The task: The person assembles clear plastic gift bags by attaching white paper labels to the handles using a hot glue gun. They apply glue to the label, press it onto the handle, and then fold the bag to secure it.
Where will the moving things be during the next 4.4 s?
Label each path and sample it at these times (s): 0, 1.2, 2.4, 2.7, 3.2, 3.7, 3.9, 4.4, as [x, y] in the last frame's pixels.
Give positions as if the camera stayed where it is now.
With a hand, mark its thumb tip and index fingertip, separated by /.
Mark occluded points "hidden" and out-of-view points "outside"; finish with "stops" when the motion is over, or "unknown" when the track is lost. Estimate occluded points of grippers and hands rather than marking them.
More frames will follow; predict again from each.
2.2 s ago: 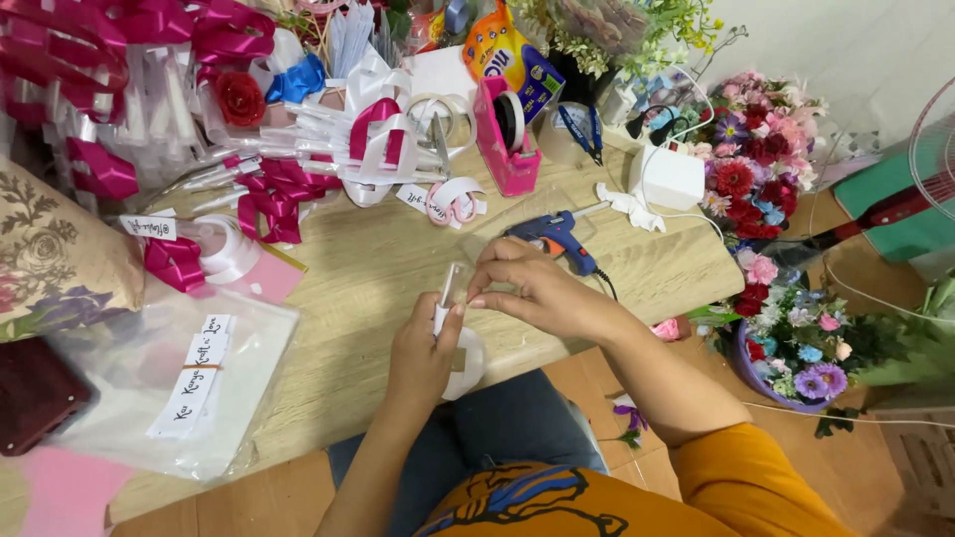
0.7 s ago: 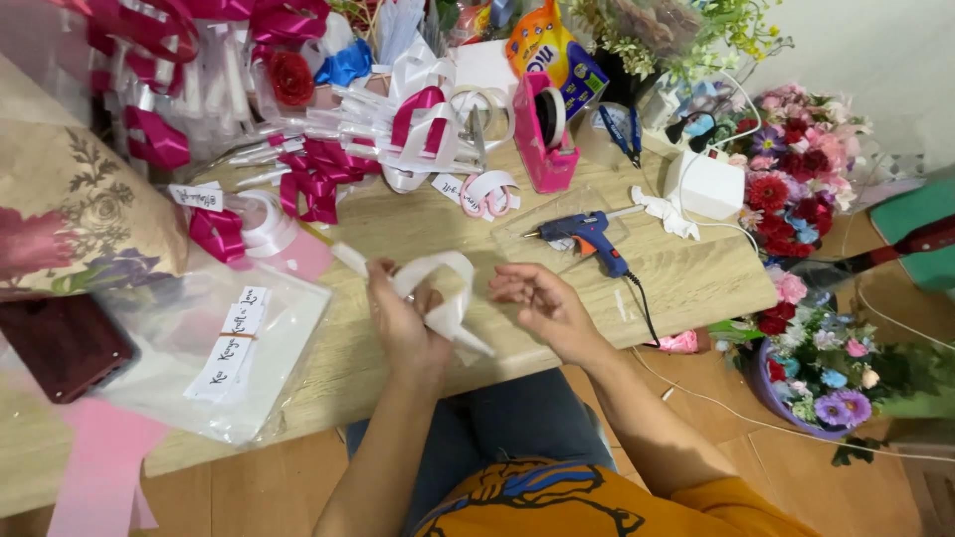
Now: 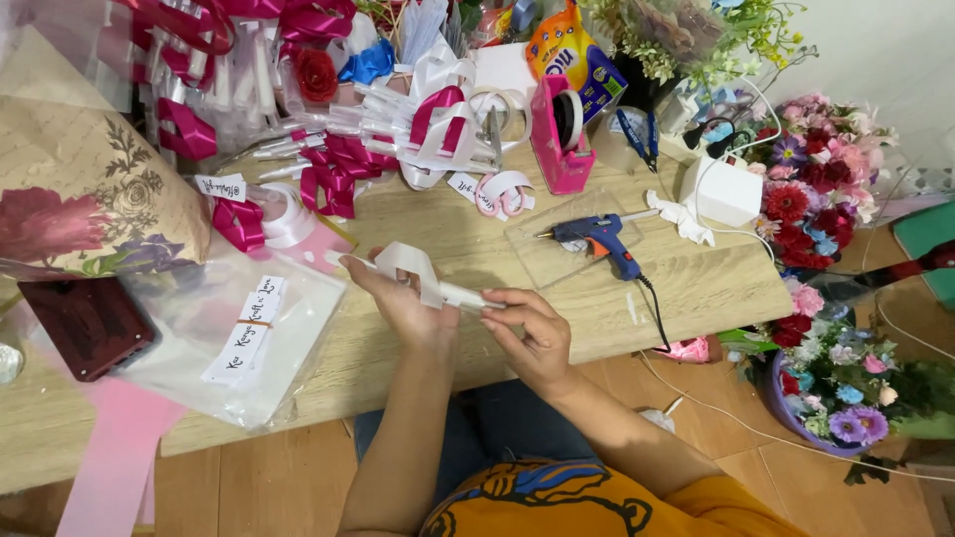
clear plastic tube with white ribbon loop: [418, 283] [457, 241] [488, 300] [501, 296] [514, 274] [477, 274] [446, 264] [439, 268]
left hand: [343, 253]/[378, 251] [321, 277]/[350, 248] [533, 320]/[528, 292] [539, 301]/[543, 284] [546, 275]/[549, 267] [507, 274]/[514, 256] [473, 262]/[475, 231] [465, 266]/[463, 238]
right hand: [481, 320]/[481, 312] [532, 250]/[544, 237] [555, 303]/[558, 300] [561, 295]/[565, 287] [569, 271]/[572, 258] [523, 258]/[519, 251] [495, 162]/[497, 121] [452, 67]/[442, 49]

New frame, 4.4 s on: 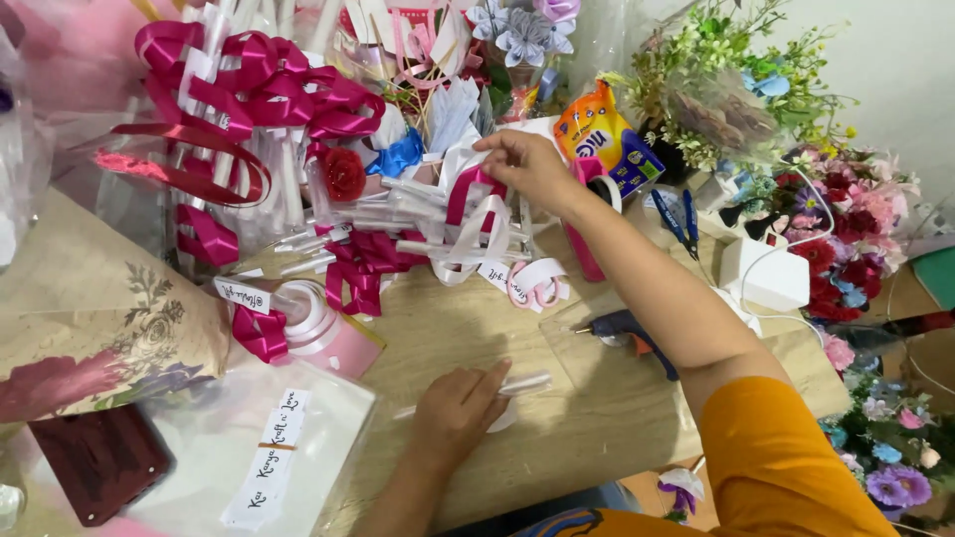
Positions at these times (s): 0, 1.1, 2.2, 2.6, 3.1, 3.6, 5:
clear plastic tube with white ribbon loop: [470, 239] [459, 271] [463, 291] stops
clear plastic tube with magenta ribbon loop: [472, 195] [472, 195] [471, 211] [466, 209] [465, 226] [455, 243] [486, 182]
right hand: [485, 169]/[475, 151] [476, 287]/[469, 285] [495, 183]/[489, 188] [471, 227]/[467, 173] [476, 251]/[461, 194] [470, 258]/[447, 216] [472, 195]/[486, 159]

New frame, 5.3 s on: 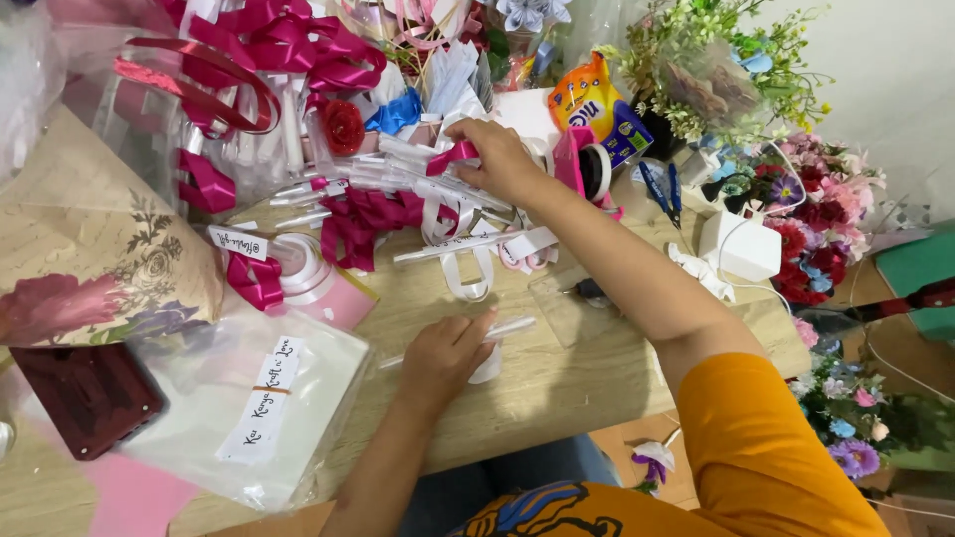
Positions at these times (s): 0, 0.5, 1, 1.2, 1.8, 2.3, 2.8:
clear plastic tube with white ribbon loop: [460, 342] [460, 340] [519, 319] [537, 276] [550, 250] [554, 258] [549, 265]
clear plastic tube with magenta ribbon loop: [448, 164] [446, 207] stops
left hand: [491, 339]/[492, 315] [488, 337]/[490, 311] [557, 325]/[557, 297] [587, 315]/[576, 266] [587, 249]/[603, 216] [601, 249]/[608, 214] [601, 253]/[605, 215]
right hand: [458, 176]/[449, 138] [525, 183]/[520, 122] [626, 209]/[624, 213] [617, 206]/[616, 212] [618, 204]/[619, 207] [620, 219]/[621, 228] [619, 227]/[619, 229]

